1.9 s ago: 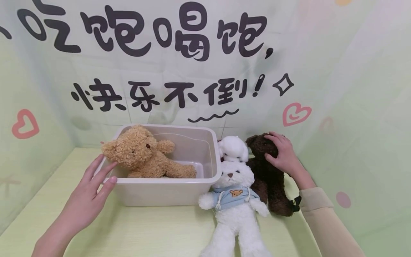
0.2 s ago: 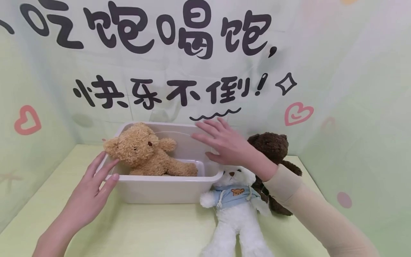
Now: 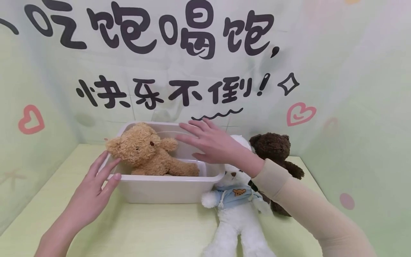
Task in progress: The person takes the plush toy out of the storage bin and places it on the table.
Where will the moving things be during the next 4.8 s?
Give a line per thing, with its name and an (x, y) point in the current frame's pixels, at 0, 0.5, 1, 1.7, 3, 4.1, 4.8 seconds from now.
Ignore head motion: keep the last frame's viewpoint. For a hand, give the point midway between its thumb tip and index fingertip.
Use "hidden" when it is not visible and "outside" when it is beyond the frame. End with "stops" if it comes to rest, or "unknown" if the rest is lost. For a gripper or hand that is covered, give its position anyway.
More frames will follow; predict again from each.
tan teddy bear: (152, 156) (152, 156) (152, 156) (152, 162) (154, 149) (176, 125) (201, 101)
right hand: (179, 146) (147, 142) (135, 146) (134, 149) (142, 129) (171, 104) (203, 79)

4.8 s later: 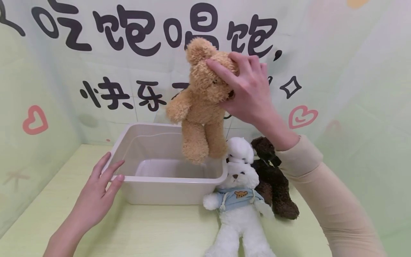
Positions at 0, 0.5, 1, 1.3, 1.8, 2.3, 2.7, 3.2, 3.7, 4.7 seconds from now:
tan teddy bear: (205, 104) (235, 103) (269, 111) (284, 125) (297, 152) (303, 180) (299, 198) (291, 206) (293, 208) (291, 211)
right hand: (207, 82) (243, 84) (278, 90) (294, 103) (305, 128) (307, 155) (300, 173) (286, 179) (289, 180) (283, 184)

